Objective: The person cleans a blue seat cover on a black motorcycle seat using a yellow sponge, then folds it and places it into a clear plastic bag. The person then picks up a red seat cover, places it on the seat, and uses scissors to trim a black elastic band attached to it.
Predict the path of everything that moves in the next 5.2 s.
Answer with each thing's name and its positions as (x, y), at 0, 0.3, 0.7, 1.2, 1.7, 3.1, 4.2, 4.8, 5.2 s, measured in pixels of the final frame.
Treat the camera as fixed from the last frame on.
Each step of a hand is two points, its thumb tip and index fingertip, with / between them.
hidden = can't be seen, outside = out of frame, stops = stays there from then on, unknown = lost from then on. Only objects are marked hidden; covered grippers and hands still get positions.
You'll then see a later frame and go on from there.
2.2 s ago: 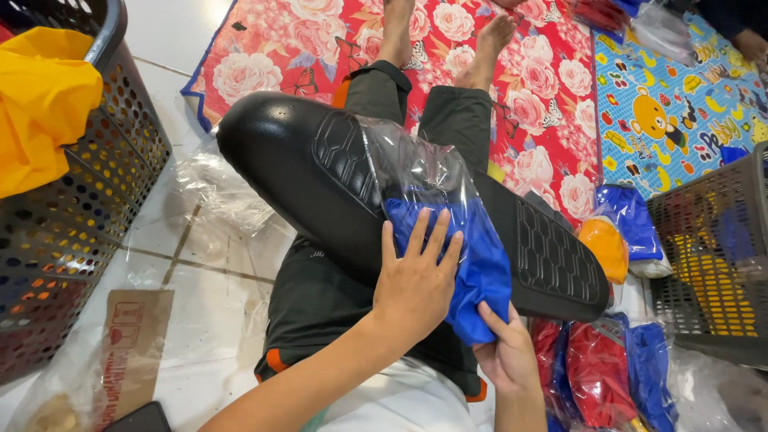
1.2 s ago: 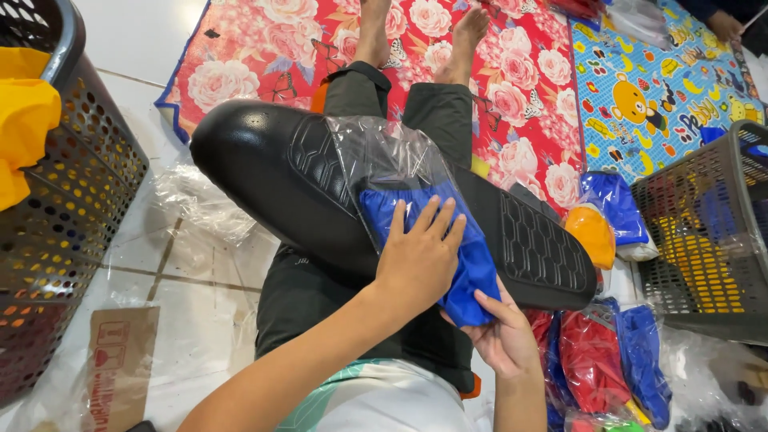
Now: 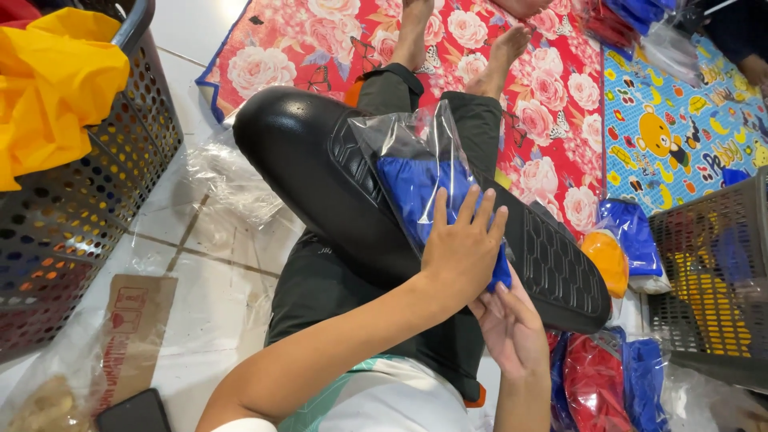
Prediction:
blue seat cover: (432, 210) (434, 203) (431, 192) (429, 187) (428, 182) (422, 184) (415, 187) (411, 207) (422, 210)
clear plastic bag: (425, 186) (432, 181) (430, 182) (430, 182) (428, 182) (426, 188) (424, 198) (422, 219) (431, 220)
left hand: (492, 243)/(501, 207) (496, 253)/(506, 212) (493, 257)/(507, 210) (491, 254)/(509, 220) (494, 255)/(511, 210) (471, 258)/(494, 231) (408, 299)/(429, 282) (404, 297)/(407, 268) (398, 288)/(376, 236)
right hand: (497, 288)/(491, 252) (490, 277)/(504, 249) (493, 297)/(503, 267) (474, 272)/(478, 241) (475, 280)/(484, 244) (470, 276)/(460, 243) (421, 204)/(432, 165) (418, 210)/(431, 176) (398, 198)/(421, 164)

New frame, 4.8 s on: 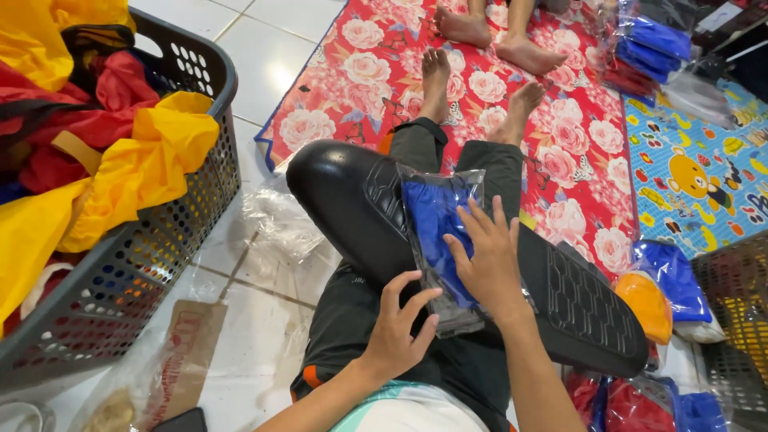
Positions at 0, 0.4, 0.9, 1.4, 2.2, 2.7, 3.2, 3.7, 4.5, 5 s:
blue seat cover: (440, 238) (452, 241) (455, 246) (450, 252) (456, 252) (436, 256) (413, 253) (614, 343) outside hidden
clear plastic bag: (450, 248) (461, 248) (462, 250) (452, 259) (461, 259) (429, 260) (416, 257) (619, 351) outside hidden
left hand: (435, 318)/(437, 291) (430, 311)/(409, 263) (432, 314)/(425, 279) (435, 327)/(434, 301) (432, 331)/(441, 293) (415, 344)/(423, 316) (388, 366)/(402, 330) (363, 373)/(383, 348) (303, 334)/(325, 294) (361, 282)/(347, 260)
right hand: (446, 240)/(457, 210) (428, 231)/(448, 201) (427, 231)/(444, 204) (460, 231)/(454, 210) (432, 227)/(439, 195) (437, 227)/(436, 197) (568, 367)/(498, 367) (726, 407)/(719, 395) outside (666, 408)/(669, 395)

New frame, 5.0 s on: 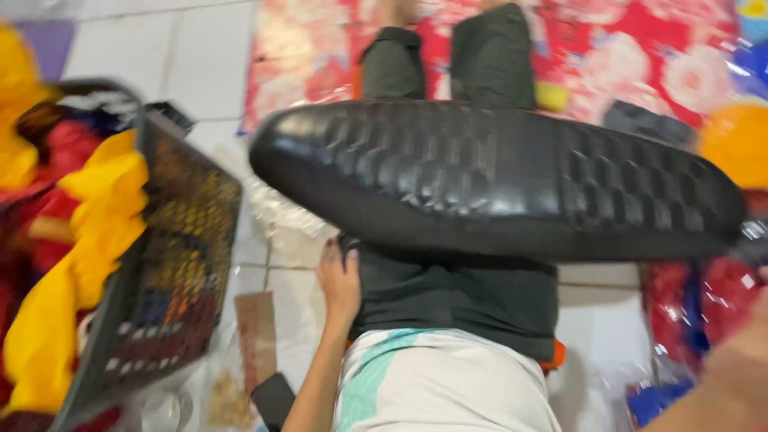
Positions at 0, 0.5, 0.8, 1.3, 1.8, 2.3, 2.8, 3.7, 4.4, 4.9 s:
red seat cover with black elastic: (36, 210) (36, 210) (36, 210) (36, 210) outside outside outside (462, 89) (450, 93) (453, 93)
left hand: (354, 251)/(339, 235) (312, 265)/(300, 251) (172, 245)/(127, 233) (88, 208)/(42, 194) outside outside outside (452, 50)/(444, 40) (412, 85)/(406, 79) (430, 97)/(420, 79)
right hand: (704, 269)/(704, 253) (442, 300)/(431, 295) (443, 300)/(432, 295) (448, 287)/(436, 284) (445, 282)/(432, 283) (443, 283)/(430, 283) (437, 288)/(424, 285) (496, 110)/(501, 92) (485, 126)/(483, 115) (498, 125)/(500, 114)

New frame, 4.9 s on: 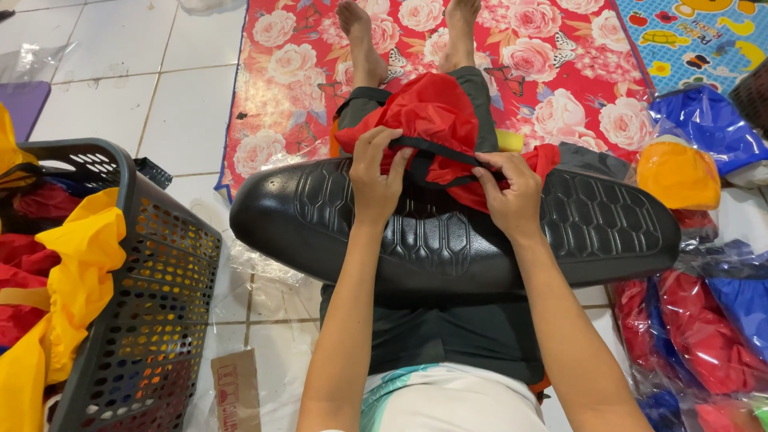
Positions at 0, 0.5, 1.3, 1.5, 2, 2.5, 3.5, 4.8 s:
red seat cover with black elastic: (432, 134) (443, 141) (433, 137) (428, 136) (429, 134) (426, 134) (423, 139) (418, 147)
left hand: (410, 144)/(400, 129) (435, 157)/(429, 133) (472, 192)/(456, 158) (466, 185)/(451, 155) (454, 174)/(446, 152) (439, 166)/(436, 145) (439, 170)/(440, 159) (448, 170)/(438, 154)
right hand: (475, 165)/(476, 155) (463, 179)/(466, 171) (449, 184)/(455, 189) (455, 178)/(461, 182) (444, 177)/(450, 183) (439, 182)/(441, 181) (446, 175)/(451, 168) (489, 165)/(492, 166)

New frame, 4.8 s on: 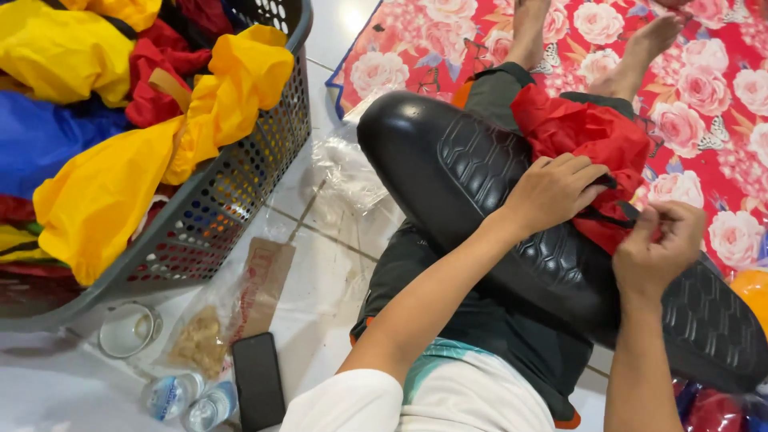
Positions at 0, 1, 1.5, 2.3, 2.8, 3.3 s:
red seat cover with black elastic: (588, 150) (570, 153) (583, 137) (603, 122) (539, 86) (524, 119)
black motorcycle seat: (558, 246) (558, 246) (558, 246) (558, 246) (630, 221) (595, 225)
left hand: (600, 188)/(604, 168) (528, 142)/(533, 114) (532, 134)/(542, 106) (532, 136)/(538, 107) (480, 103)/(489, 91) (468, 108)/(460, 116)
right hand: (650, 206)/(652, 209) (528, 368)/(560, 350) (524, 416)/(532, 395) (560, 404)/(560, 375) (694, 325)/(732, 288) (734, 315)/(729, 300)

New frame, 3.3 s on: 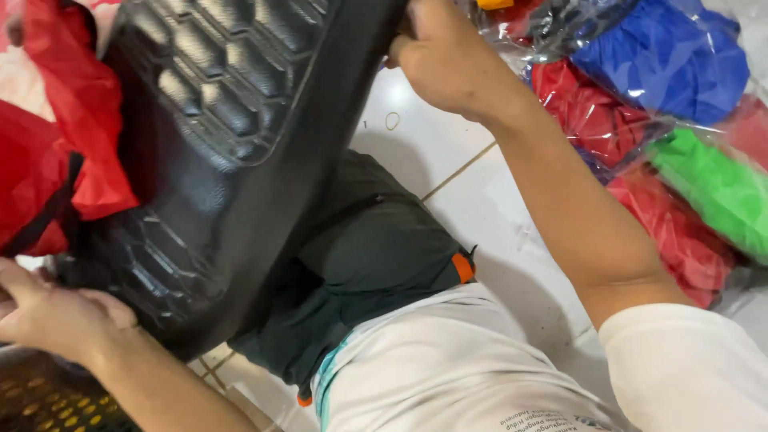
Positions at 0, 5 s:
red seat cover with black elastic: (50, 150) (11, 2)
black motorcycle seat: (210, 162) (303, 56)
left hand: outside/(8, 264) (4, 80)/outside
right hand: (390, 42)/(371, 32) (619, 178)/(609, 161)

